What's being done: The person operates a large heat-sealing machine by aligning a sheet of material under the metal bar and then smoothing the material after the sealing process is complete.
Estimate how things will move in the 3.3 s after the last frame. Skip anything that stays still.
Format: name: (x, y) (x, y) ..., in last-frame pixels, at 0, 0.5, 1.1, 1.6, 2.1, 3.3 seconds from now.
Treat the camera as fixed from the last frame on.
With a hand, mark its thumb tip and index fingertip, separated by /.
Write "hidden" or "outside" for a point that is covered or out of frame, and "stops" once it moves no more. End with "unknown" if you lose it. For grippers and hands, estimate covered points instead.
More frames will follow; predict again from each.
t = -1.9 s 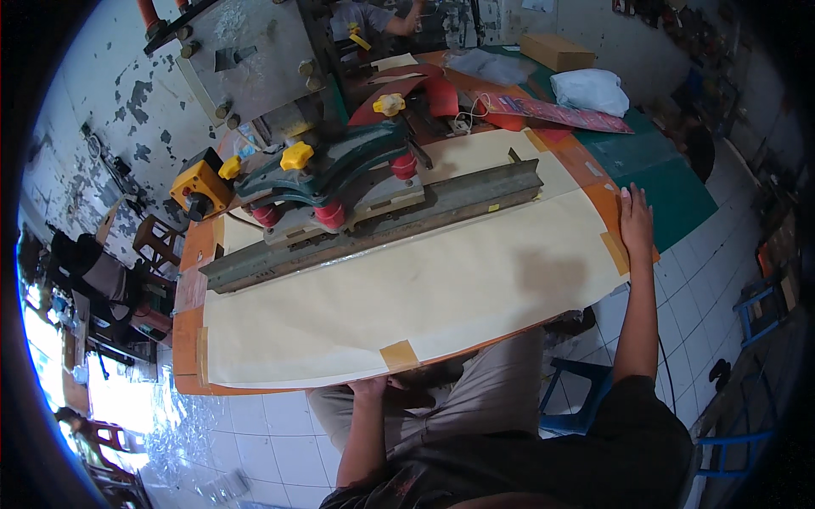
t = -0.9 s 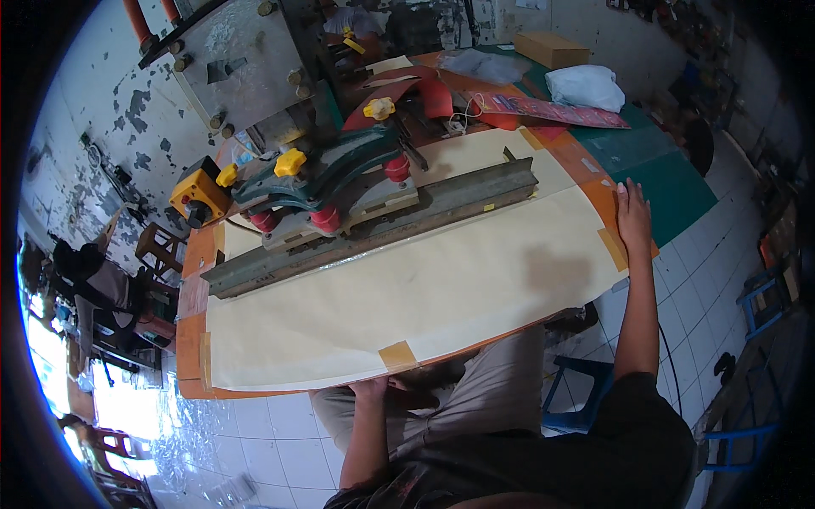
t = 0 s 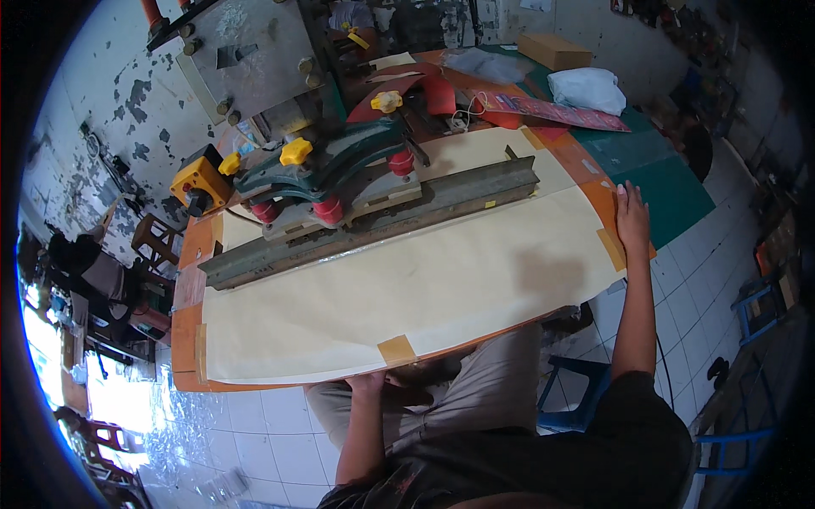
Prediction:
left hand: (332, 360)/(351, 341) (334, 360)/(353, 344) (345, 356)/(358, 343) (344, 344)/(364, 324) (350, 338)/(366, 318) (326, 346)/(344, 323)

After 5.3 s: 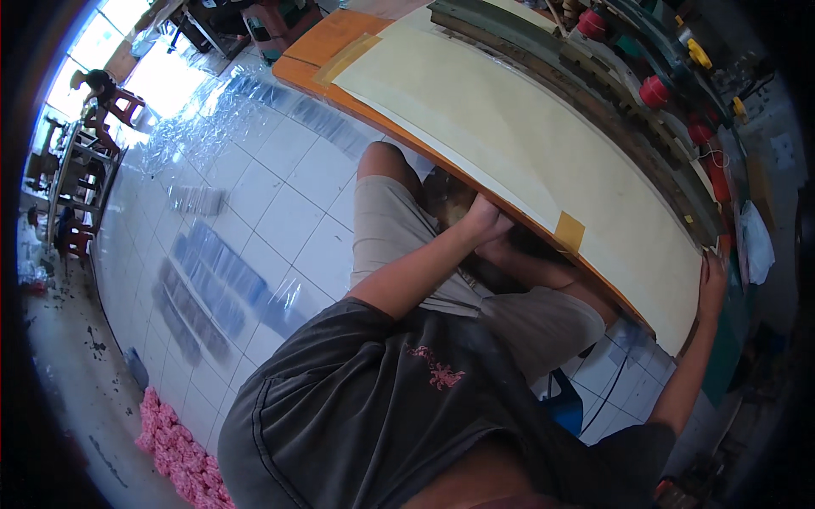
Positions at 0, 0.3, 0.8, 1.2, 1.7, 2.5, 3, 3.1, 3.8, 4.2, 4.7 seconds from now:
left hand: (501, 169)/(526, 171) (496, 174)/(519, 176) (490, 175)/(514, 176) (489, 174)/(514, 174) (503, 191)/(511, 189) (549, 197)/(562, 170) (558, 182)/(568, 161) (560, 186)/(571, 163) (637, 269)/(656, 252) (680, 275)/(686, 237) (643, 225)/(636, 165)
right hand: (708, 260)/(711, 251) (709, 258)/(710, 251) (705, 270)/(705, 258) (701, 277)/(702, 264) (699, 282)/(700, 268) (700, 278)/(703, 265) (702, 280)/(704, 268) (704, 279)/(708, 269) (710, 260)/(711, 256) stops

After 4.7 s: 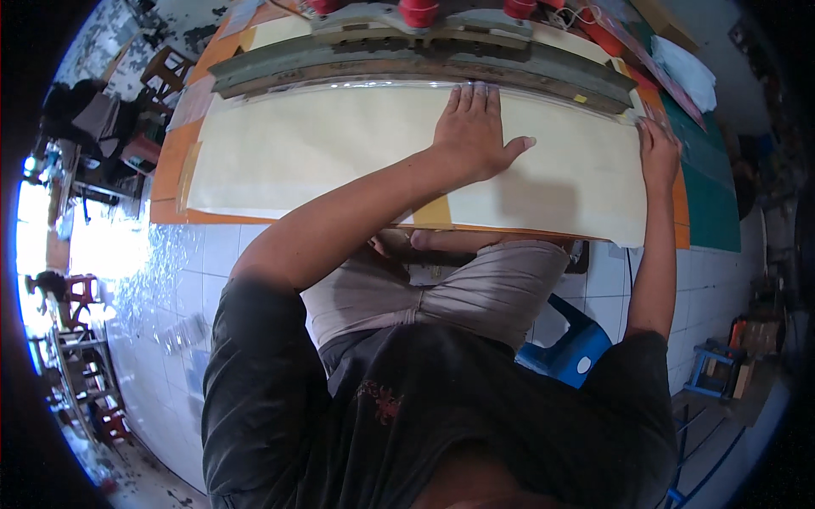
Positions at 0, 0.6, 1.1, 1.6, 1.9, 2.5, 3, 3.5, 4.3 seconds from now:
clear plastic strip: (410, 85) (395, 80) (401, 85) (406, 83) (407, 83) (413, 79) (404, 83) (430, 84) (440, 89)
left hand: (529, 140)/(488, 84) (388, 110)/(330, 79) (292, 110)/(245, 96) (242, 112)/(215, 107) (239, 111)/(217, 106) (228, 118)/(222, 96) (226, 118)/(221, 95) (211, 126)/(210, 104) (198, 130)/(200, 111)
right hand: (644, 125)/(644, 119) (645, 124)/(645, 120) (646, 123)/(647, 116) (648, 129)/(648, 123) (651, 140)/(648, 130) (693, 163)/(695, 158) (638, 131)/(642, 120) (667, 145)/(669, 146) (677, 147)/(681, 150)

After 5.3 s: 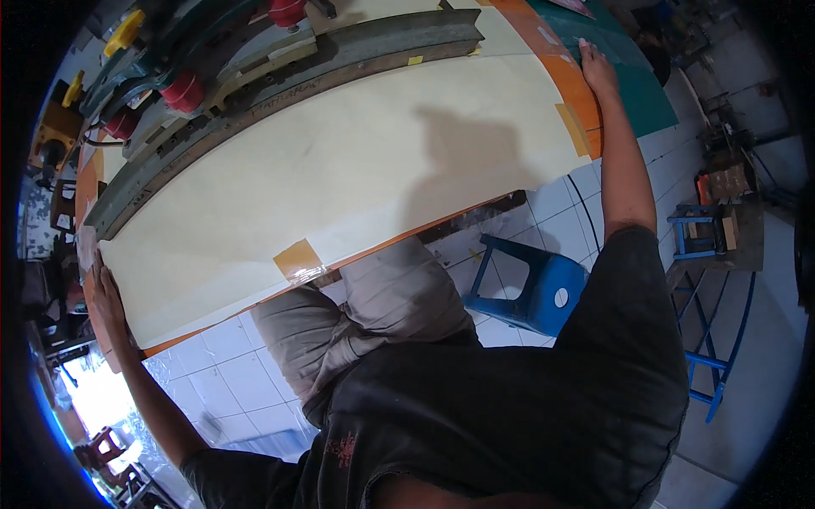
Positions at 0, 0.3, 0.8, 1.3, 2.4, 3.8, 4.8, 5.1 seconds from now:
clear plastic strip: (278, 115) (270, 119) (247, 134) (248, 129) (254, 118) (255, 123) (248, 129) (265, 120)
left hand: (104, 271)/(99, 250) (103, 268)/(97, 250) (106, 266)/(99, 249) (107, 265)/(101, 249) (112, 256)/(105, 237) (109, 257)/(105, 241) stops

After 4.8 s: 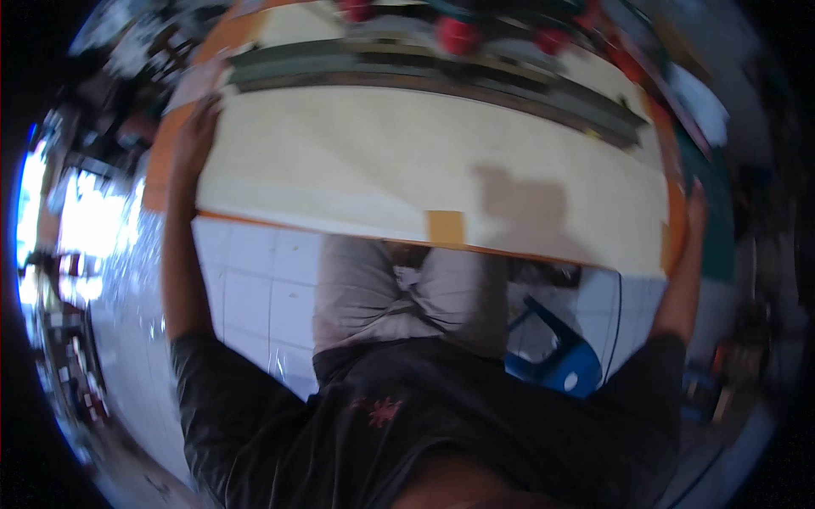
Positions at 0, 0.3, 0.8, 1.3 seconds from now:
clear plastic strip: (427, 93) (455, 97) (453, 97) (429, 96)

